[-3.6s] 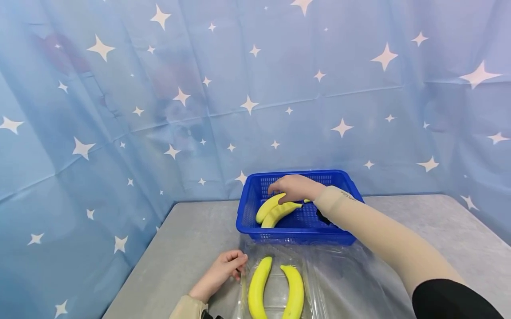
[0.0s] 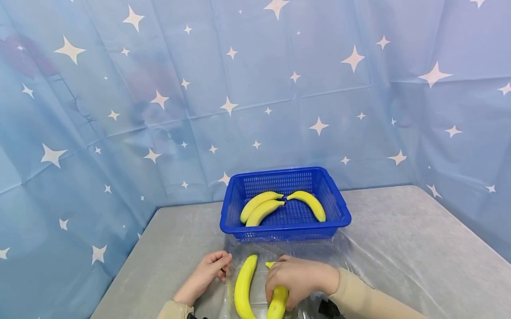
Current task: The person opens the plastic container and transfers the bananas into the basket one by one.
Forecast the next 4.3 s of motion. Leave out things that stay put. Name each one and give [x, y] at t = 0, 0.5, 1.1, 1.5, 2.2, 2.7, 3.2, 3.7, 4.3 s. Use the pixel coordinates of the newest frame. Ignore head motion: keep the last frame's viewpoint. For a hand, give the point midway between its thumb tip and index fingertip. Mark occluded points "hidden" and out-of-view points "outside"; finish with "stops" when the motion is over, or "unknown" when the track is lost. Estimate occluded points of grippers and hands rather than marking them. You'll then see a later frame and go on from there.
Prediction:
yellow banana: [280, 292] [276, 287] [275, 287] [272, 284] [271, 279] [271, 276] [272, 274] [272, 271] [274, 268]
right hand: [284, 305] [279, 292] [279, 291] [276, 289] [275, 285] [273, 281] [274, 280] [275, 278] [277, 274]

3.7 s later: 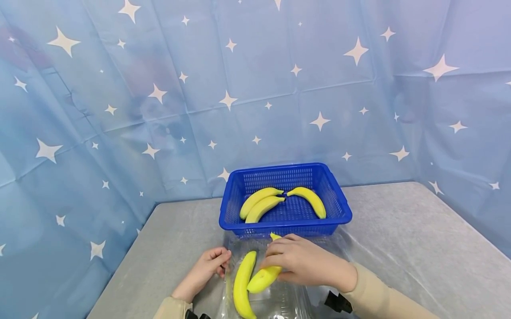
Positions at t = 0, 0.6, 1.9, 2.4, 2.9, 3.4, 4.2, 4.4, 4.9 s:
yellow banana: [271, 269] [273, 266] [277, 257] [278, 256] [281, 249] [283, 240] [282, 228] [283, 223] [282, 217]
right hand: [274, 275] [276, 272] [281, 262] [282, 260] [285, 253] [288, 245] [286, 231] [286, 227] [287, 220]

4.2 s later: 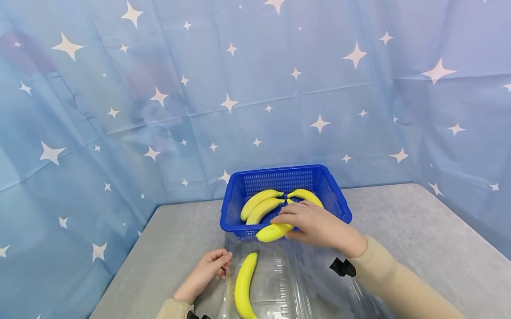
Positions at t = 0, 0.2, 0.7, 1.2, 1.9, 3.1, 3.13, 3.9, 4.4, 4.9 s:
yellow banana: [283, 229] [283, 225] [282, 218] [282, 211] [283, 207] [286, 212] [286, 212] [287, 214] [288, 216] [288, 219]
right hand: [286, 232] [287, 228] [287, 222] [287, 215] [287, 211] [288, 215] [289, 216] [290, 216] [290, 218] [292, 220]

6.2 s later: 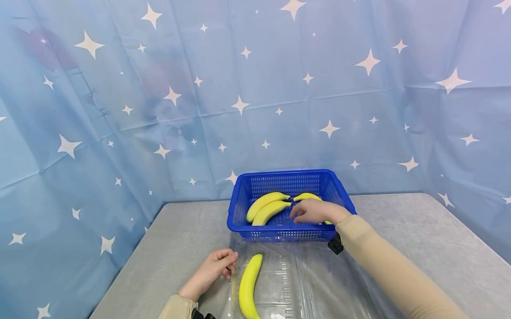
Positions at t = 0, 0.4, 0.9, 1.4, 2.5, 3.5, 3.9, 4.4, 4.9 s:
right hand: [298, 221] [291, 213] [277, 228] [268, 263] [257, 291] stops

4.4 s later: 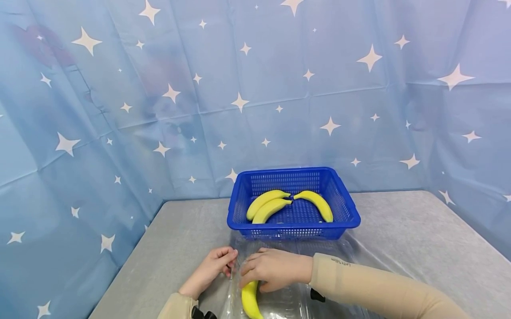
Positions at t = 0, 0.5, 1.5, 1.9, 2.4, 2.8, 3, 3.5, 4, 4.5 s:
yellow banana: [249, 288] [253, 288] [254, 287] [254, 285] [253, 283] [253, 281] [253, 281] [254, 279] [252, 276] [249, 271]
right hand: [257, 289] [259, 289] [261, 288] [260, 286] [258, 283] [258, 283] [258, 282] [259, 281] [257, 278] [255, 270]

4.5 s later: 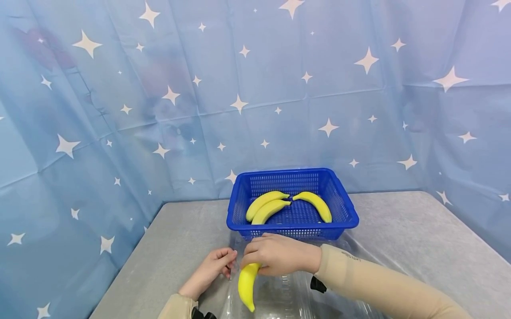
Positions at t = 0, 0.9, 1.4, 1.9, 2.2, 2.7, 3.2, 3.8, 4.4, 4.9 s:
yellow banana: [248, 271] [246, 265] [245, 261] [244, 257] [244, 254] [245, 246] [247, 238] [251, 230] [257, 219] [264, 211]
right hand: [255, 270] [252, 266] [252, 260] [252, 257] [251, 254] [252, 246] [255, 237] [259, 231] [268, 219] [274, 212]

